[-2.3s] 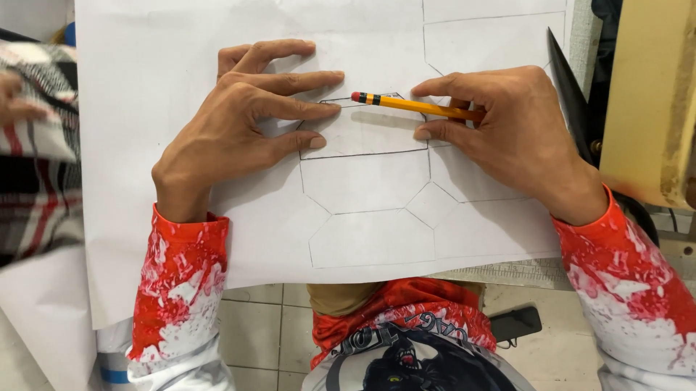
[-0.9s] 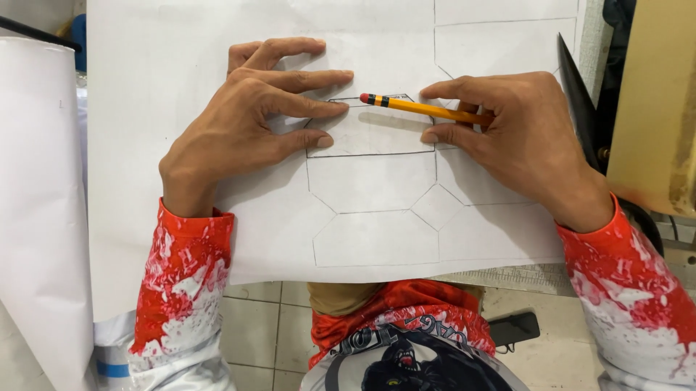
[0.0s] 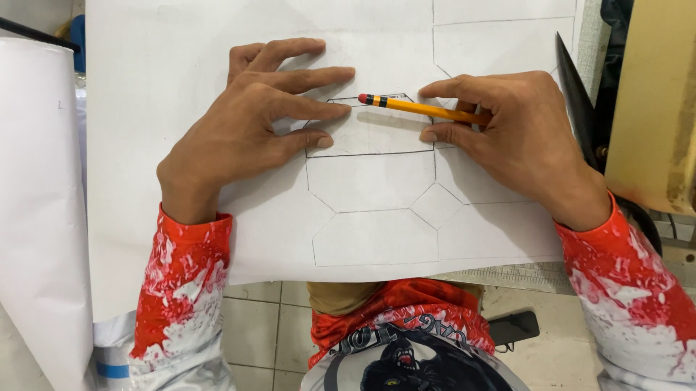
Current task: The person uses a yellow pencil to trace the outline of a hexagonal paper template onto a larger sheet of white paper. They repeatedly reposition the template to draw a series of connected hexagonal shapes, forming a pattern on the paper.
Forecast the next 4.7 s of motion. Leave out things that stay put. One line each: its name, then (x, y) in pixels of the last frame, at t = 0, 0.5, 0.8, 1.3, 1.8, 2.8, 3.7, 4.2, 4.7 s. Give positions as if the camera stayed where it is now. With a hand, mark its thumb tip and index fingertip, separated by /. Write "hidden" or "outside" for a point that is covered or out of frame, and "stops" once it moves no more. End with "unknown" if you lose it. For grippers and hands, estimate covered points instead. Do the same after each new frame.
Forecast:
yellow pencil: (435, 111) (429, 116) (428, 111) (438, 96) (584, 195) (503, 222) (497, 222) (499, 232) (525, 116)
hexagonal template: (370, 127) (380, 128) (385, 128) (374, 129) stops
left hand: (330, 138)/(351, 116) (335, 151)/(364, 136) (387, 182)/(377, 150) (413, 215)/(412, 144) (415, 215)/(410, 146) (418, 215)/(413, 139) (418, 219)/(411, 141) (416, 222)/(408, 143) (414, 220)/(413, 140)
right hand: (420, 135)/(423, 95) (418, 134)/(423, 97) (421, 132)/(424, 94) (423, 118)/(436, 97) (524, 170)/(523, 148) (475, 190)/(464, 173) (473, 193)/(462, 172) (475, 203)/(461, 184) (461, 104)/(454, 91)

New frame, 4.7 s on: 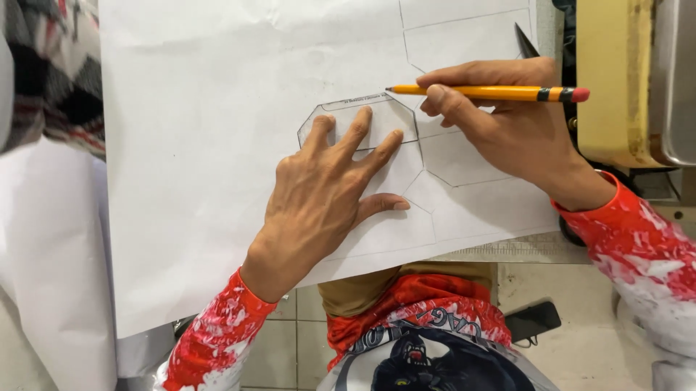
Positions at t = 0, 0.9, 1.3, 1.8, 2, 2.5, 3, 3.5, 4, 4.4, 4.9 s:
yellow pencil: (485, 92) (510, 120) (482, 92) (424, 17) (386, 35) (385, 43) (397, 36) (392, 48) (416, 41) (455, 34) (460, 31)
right hand: (427, 88)/(421, 80) (448, 116)/(443, 107) (422, 91)/(418, 85) (354, 45)/(357, 47) (333, 59)/(330, 61) (334, 60)/(335, 74) (350, 52)/(347, 65) (341, 58)/(341, 74) (361, 47)/(365, 69) (393, 43)/(400, 72) (400, 41)/(399, 61)

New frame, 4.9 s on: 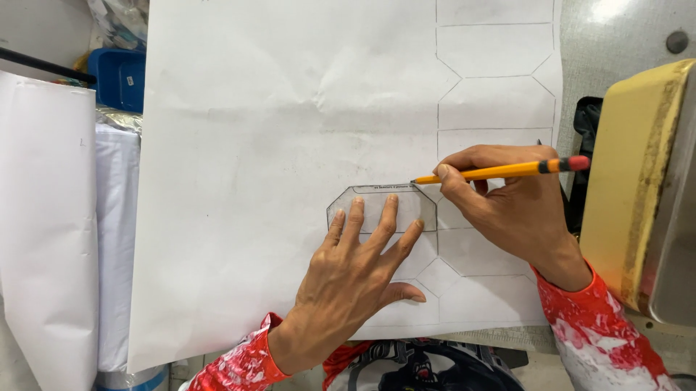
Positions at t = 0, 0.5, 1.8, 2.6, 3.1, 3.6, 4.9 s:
yellow pencil: (498, 172) (425, 200) (368, 243) (289, 267) (301, 251) (287, 261) (295, 261)
hexagonal template: (381, 210) (373, 215) (379, 224) (375, 219) stops
left hand: (425, 299)/(416, 221) (413, 278)/(410, 228) (347, 227)/(361, 206) (327, 225)/(323, 223) (342, 221)/(343, 212) (328, 231)/(332, 222) (334, 229)/(343, 221)
right hand: (443, 167)/(438, 178) (417, 210)/(407, 211) (387, 229)/(382, 228) (394, 233)/(363, 236) stops

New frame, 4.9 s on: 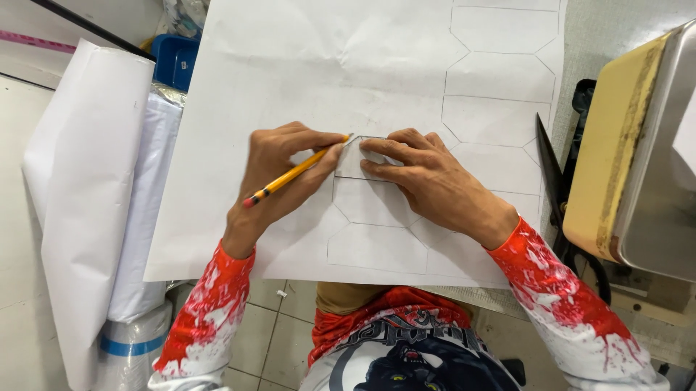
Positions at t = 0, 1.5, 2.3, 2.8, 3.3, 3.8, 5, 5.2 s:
yellow pencil: (299, 169) (298, 215) (297, 214) (275, 155) (295, 105) (289, 96) (326, 55) (328, 55)
hexagonal template: (380, 160) (376, 158) (377, 159) (379, 159) (430, 124) (432, 119) (409, 137) (406, 148)
left hand: (336, 146)/(346, 140) (330, 180)/(329, 173) (328, 181)/(329, 173) (315, 120)/(321, 113) (328, 76)/(330, 69) (324, 70)/(323, 63) (367, 64)/(349, 11) (364, 70)/(353, 10)
right hand: (392, 174)/(364, 174) (394, 174)/(357, 177) (397, 174)/(358, 176) (393, 172)/(356, 173) (429, 93)/(455, 102) (426, 95)/(458, 82) (406, 150)/(407, 128) (399, 164)/(408, 129)

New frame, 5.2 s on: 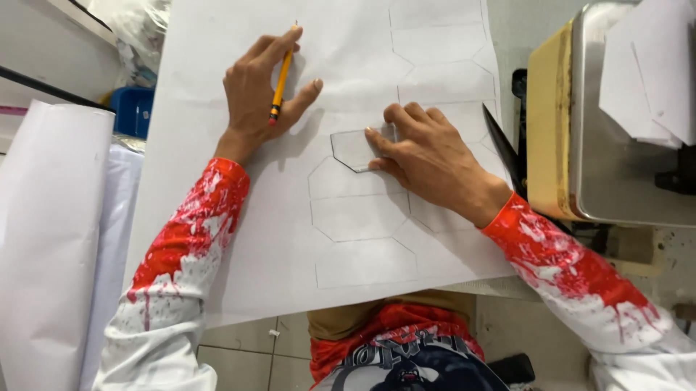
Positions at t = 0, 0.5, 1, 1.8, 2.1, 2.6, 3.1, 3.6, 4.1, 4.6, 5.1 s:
yellow pencil: (284, 74) (286, 79) (308, 84) (301, 72) (304, 78) (291, 109) (309, 131) (329, 141) (318, 144) (324, 155) (324, 154)
hexagonal template: (372, 150) (366, 132) (357, 128) (352, 120) (353, 125) (339, 160) (359, 177) (378, 180) (361, 188) stops
large white paper sheet: (324, 130) (324, 130) (324, 130) (324, 130) (324, 130) (314, 154) (317, 174) (324, 190) (326, 176) stops
black scissors: (518, 182) (518, 182) (518, 182) (518, 182) (526, 209) (522, 206) (517, 189) (517, 169) stops
left hand: (320, 83)/(301, 31) (322, 92)/(306, 35) (353, 122)/(330, 35) (339, 117)/(329, 30) (340, 118)/(334, 35) (325, 149)/(323, 66) (347, 170)/(336, 92) (370, 170)/(345, 96) (361, 172)/(338, 95) (358, 184)/(351, 117) (358, 185)/(353, 118)
right hand: (368, 166)/(371, 133) (356, 149)/(363, 120) (369, 127)/(382, 105) (432, 242)/(437, 219) (519, 257)/(551, 227) (501, 235)/(515, 222) (506, 212)/(521, 218) (413, 177)/(407, 156) (379, 193)/(376, 166) (385, 195)/(377, 167) (386, 194)/(380, 168)

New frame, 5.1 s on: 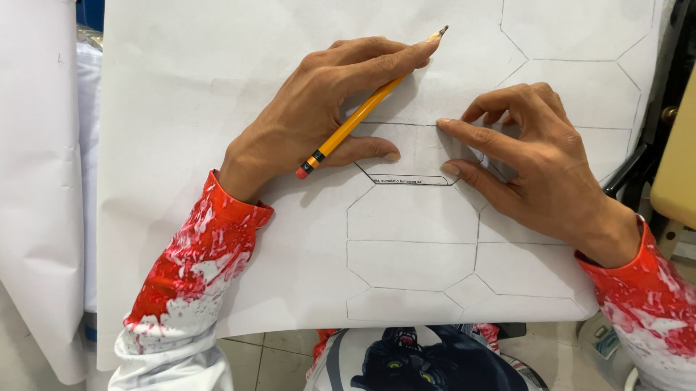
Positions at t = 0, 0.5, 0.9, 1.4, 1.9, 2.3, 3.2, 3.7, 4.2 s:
yellow pencil: (372, 102) (373, 103) (374, 101) (373, 102) (373, 101) (372, 103) (373, 106) (385, 143) (413, 206)
left hand: (415, 155)/(432, 45) (413, 148)/(432, 47) (414, 147)/(433, 46) (412, 151)/(432, 46) (413, 151)/(431, 44) (413, 153)/(429, 44) (412, 146)/(440, 54) (409, 155)/(456, 82) (412, 175)/(462, 151)
right hand: (445, 165)/(444, 128) (446, 164)/(444, 126) (448, 164)/(445, 125) (445, 166)/(444, 127) (446, 167)/(444, 128) (446, 166)/(445, 127) (445, 164)/(444, 122) (447, 165)/(428, 153) (441, 165)/(431, 164)

